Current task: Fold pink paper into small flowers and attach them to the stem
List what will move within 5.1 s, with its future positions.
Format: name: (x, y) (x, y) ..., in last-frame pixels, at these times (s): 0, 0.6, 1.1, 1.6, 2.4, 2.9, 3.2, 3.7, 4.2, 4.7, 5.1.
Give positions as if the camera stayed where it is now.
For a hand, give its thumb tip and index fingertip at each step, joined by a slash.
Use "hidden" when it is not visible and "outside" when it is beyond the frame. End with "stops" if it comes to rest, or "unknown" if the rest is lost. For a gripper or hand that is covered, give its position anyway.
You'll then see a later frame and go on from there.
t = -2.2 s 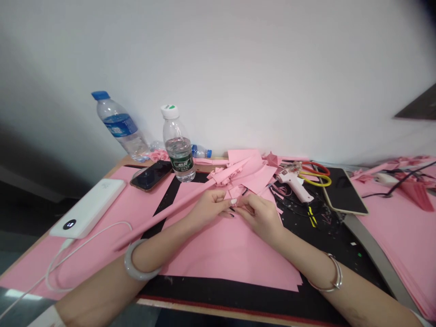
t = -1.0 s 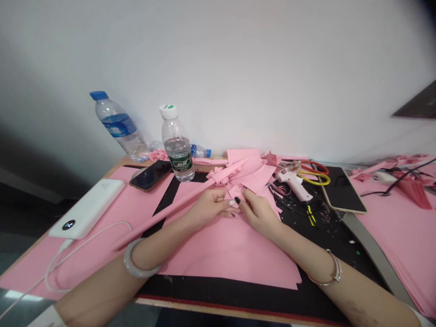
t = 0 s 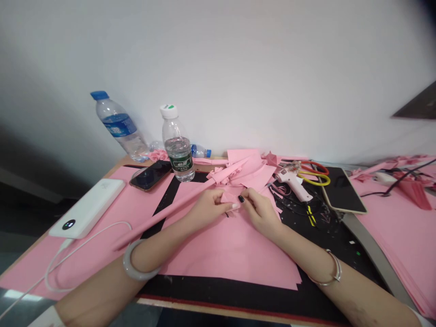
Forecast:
small folded pink paper: (232, 197) (232, 199) (232, 201) (233, 206) (233, 205) (237, 210) (237, 216) (235, 197) stops
left hand: (237, 205)/(232, 210) (239, 205)/(238, 211) (232, 205)/(237, 212) (236, 213)/(237, 219) (246, 206)/(243, 217) (245, 215)/(240, 223) (243, 220)/(241, 230) (236, 201)/(240, 196) (234, 197)/(234, 183) (237, 198)/(240, 191) (238, 197)/(240, 191)
right hand: (244, 199)/(242, 204) (245, 198)/(244, 195) (239, 201)/(238, 198) (238, 204)/(237, 210) (245, 204)/(232, 206) (240, 200)/(242, 206) (236, 206)/(249, 219) (245, 197)/(244, 203) (235, 205)/(233, 198) (239, 201)/(236, 201) (235, 204)/(236, 197)

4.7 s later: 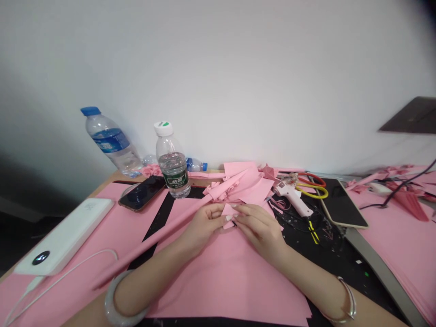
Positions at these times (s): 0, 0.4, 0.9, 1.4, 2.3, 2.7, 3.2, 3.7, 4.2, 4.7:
small folded pink paper: (230, 215) (232, 216) (230, 215) (231, 217) (232, 223) (231, 224) (231, 223) (232, 222) (237, 223) (235, 215)
left hand: (236, 218)/(238, 208) (237, 217)/(239, 209) (236, 218)/(237, 208) (236, 214)/(238, 212) (239, 224)/(214, 223) (239, 221)/(221, 226) (239, 220)/(235, 222) (240, 218)/(239, 213) (236, 221)/(236, 221) (239, 215)/(227, 220)
right hand: (238, 221)/(234, 221) (234, 224)/(235, 216) (242, 217)/(239, 222) (243, 216)/(243, 222) (244, 218)/(247, 225) (243, 217)/(245, 224) (240, 216)/(248, 228) (242, 213)/(248, 225) (248, 211)/(248, 217) (242, 215)/(247, 221)

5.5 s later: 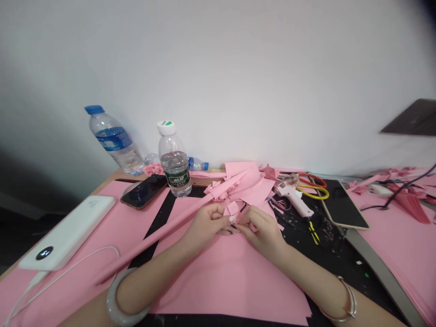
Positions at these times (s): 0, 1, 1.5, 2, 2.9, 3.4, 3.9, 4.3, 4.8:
small folded pink paper: (234, 212) (235, 213) (235, 213) (233, 210) (230, 213) (230, 219) (232, 228) (233, 230) (232, 226)
left hand: (240, 217)/(223, 220) (240, 216)/(234, 219) (242, 218)/(237, 219) unknown
right hand: (237, 221)/(244, 231) (243, 215)/(251, 228) (247, 217)/(247, 227) (243, 216)/(242, 221) (242, 218)/(239, 213) (238, 221)/(235, 218) (234, 223)/(234, 229) (238, 223)/(239, 235) (248, 223)/(232, 227)

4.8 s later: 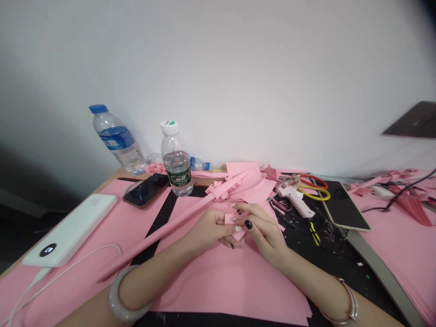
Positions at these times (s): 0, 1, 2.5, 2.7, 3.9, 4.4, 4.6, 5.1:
small folded pink paper: (234, 225) (236, 238) (238, 243) (238, 243) (236, 233) (234, 213) (234, 213) (236, 217)
left hand: (245, 228)/(244, 232) (240, 242)/(242, 246) (246, 250)/(238, 249) (246, 250)/(238, 248) (246, 235)/(238, 239) (239, 218)/(237, 219) (237, 219)/(237, 223) (241, 221)/(235, 227)
right hand: (249, 222)/(233, 226) (235, 226)/(250, 238) (233, 230)/(250, 241) (231, 232)/(250, 241) (238, 222)/(254, 235) (244, 216)/(248, 212) (244, 216)/(245, 218) (245, 216)/(244, 218)

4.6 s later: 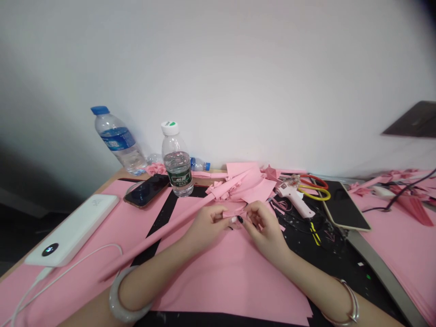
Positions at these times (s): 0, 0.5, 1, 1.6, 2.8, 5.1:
left hand: (237, 219)/(237, 223) (242, 221)/(235, 227) (235, 207)/(232, 218) (237, 216)/(241, 212) (236, 218)/(232, 217) (239, 225)/(241, 222)

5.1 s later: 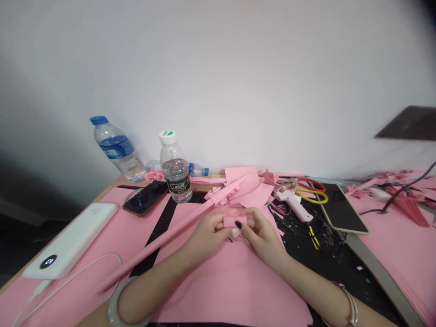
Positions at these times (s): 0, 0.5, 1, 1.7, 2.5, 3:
small folded pink paper: (234, 223) (233, 225) (234, 228) (230, 225) (237, 232) (238, 243)
left hand: (238, 230)/(239, 227) (240, 231)/(241, 229) (241, 233)/(241, 238) (232, 213)/(238, 217) (237, 240)/(244, 247) (244, 247)/(245, 257)
right hand: (238, 222)/(240, 221) (241, 221)/(246, 229) (241, 220)/(241, 229) (245, 231)/(229, 217) (234, 230)/(239, 227) (236, 226)/(249, 243)

